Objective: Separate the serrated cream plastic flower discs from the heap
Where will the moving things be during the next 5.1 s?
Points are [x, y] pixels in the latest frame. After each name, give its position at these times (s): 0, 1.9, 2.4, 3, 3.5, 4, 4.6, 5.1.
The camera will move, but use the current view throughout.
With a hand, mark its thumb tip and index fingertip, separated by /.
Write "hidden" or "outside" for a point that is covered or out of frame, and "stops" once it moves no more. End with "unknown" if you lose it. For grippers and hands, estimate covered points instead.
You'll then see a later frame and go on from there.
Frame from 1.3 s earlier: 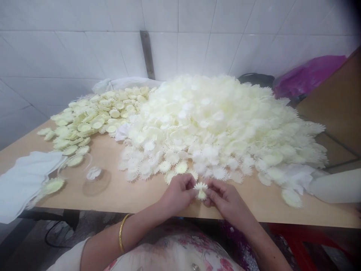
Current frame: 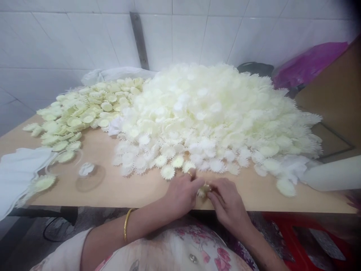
stack of serrated cream flower discs: [202, 192] hidden hidden [213, 200] [206, 190] [200, 185] [204, 189] [203, 190]
thick pale yellow disc stack: [43, 183] [43, 183] [60, 165] [64, 160] [66, 157] stops
left hand: [193, 188]/[198, 190] [23, 203]/[21, 194] [38, 175]/[54, 175] [72, 165]/[75, 157] [201, 188]/[198, 189] [194, 181]/[194, 186] [198, 184]/[197, 190] [197, 189]/[197, 193]

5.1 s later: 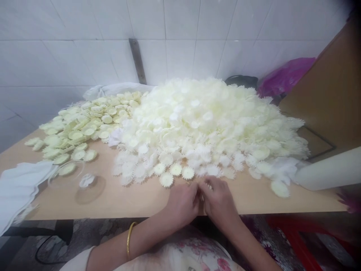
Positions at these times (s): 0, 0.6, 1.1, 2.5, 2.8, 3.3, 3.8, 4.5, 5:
stack of serrated cream flower discs: [201, 196] [202, 196] [203, 197] [208, 202] [206, 190] [206, 197] [209, 201] [206, 203] [206, 207]
left hand: [196, 195]/[196, 199] [196, 189]/[199, 196] [194, 200]/[202, 199] [201, 196]/[201, 201] [206, 194]/[203, 189] [204, 195]/[206, 196] [202, 195]/[206, 197] [203, 197]/[202, 201] [203, 199]/[209, 206]
right hand: [206, 189]/[200, 190] [207, 192]/[205, 180] [209, 194]/[204, 193] [215, 196]/[212, 205] [215, 191]/[215, 198] [213, 192]/[208, 191] [216, 198]/[213, 201] [210, 197]/[208, 200] [213, 199]/[210, 204]

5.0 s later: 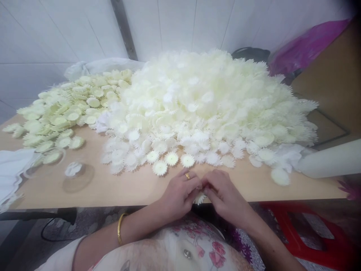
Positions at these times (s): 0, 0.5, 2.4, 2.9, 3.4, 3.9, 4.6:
stack of serrated cream flower discs: [200, 196] [197, 194] [183, 173] [170, 145] [162, 149] [162, 132] [162, 110]
left hand: [197, 188]/[203, 195] [194, 189]/[196, 192] [184, 177]/[179, 177] [176, 142]/[173, 142] [166, 148]/[162, 144] unknown
right hand: [208, 189]/[204, 193] [213, 182]/[208, 182] unknown

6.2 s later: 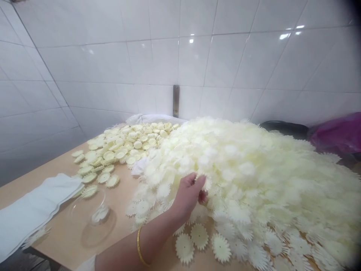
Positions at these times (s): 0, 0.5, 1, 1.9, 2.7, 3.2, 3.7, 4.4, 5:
stack of serrated cream flower discs: [204, 183] [205, 182] [200, 180] [203, 188] [194, 193] [196, 186] [191, 188] [194, 186] [189, 184]
left hand: [206, 176]/[202, 186] [207, 183]/[203, 182] [203, 173]/[201, 184] [201, 175]/[208, 187] [197, 186]/[202, 195] [194, 183]/[200, 182] [193, 194]/[195, 181] [193, 185]/[189, 183] [196, 192]/[195, 184]

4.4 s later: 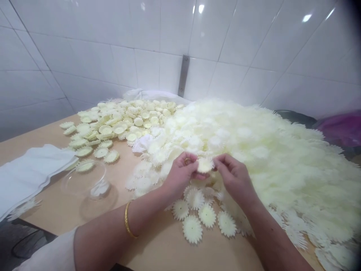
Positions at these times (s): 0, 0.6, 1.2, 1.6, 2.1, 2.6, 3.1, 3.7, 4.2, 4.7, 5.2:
stack of serrated cream flower discs: [205, 165] [201, 163] [214, 171] [216, 170] [213, 181] [202, 176] [201, 176] [205, 171] [206, 172] [209, 168] [204, 171]
left hand: [204, 164]/[199, 161] [208, 170]/[206, 163] [215, 171]/[212, 175] [217, 172]/[213, 176] [217, 177]/[212, 186] [207, 168]/[207, 176] [207, 163]/[206, 176] [215, 176]/[213, 170] [212, 174]/[212, 170] [208, 169]/[204, 170] [211, 173]/[205, 168]
right hand: [215, 161]/[214, 169] [207, 166]/[205, 163] [222, 153]/[222, 165] [233, 148]/[233, 161] [273, 174]/[268, 168] [209, 176]/[206, 181] [209, 178]/[206, 186] [213, 175]/[211, 181] [213, 172]/[213, 179] [221, 168]/[219, 173] [218, 173]/[214, 180]

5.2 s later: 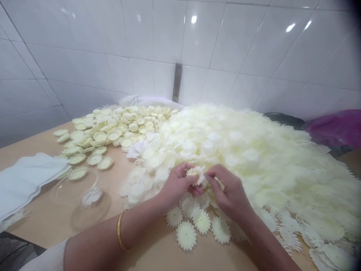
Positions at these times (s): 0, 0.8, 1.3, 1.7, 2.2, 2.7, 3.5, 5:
stack of serrated cream flower discs: [197, 175] [196, 177] [200, 182] [198, 182] [192, 188] [192, 188] [191, 182] [192, 181]
thin white serrated flower disc: hidden hidden hidden [222, 174] [203, 181] [205, 178] [208, 175] hidden
left hand: [203, 177]/[198, 172] [200, 176]/[194, 175] [203, 184]/[199, 178] [202, 172]/[206, 179] [203, 172]/[203, 182] [203, 175]/[198, 183] [200, 165]/[200, 176] [197, 162]/[198, 176]
right hand: [209, 177]/[206, 184] [210, 172]/[209, 172] [241, 158]/[239, 171] [216, 171]/[226, 181] [213, 182]/[200, 179] [215, 171]/[210, 168] [215, 171]/[218, 184] [233, 163]/[237, 178]

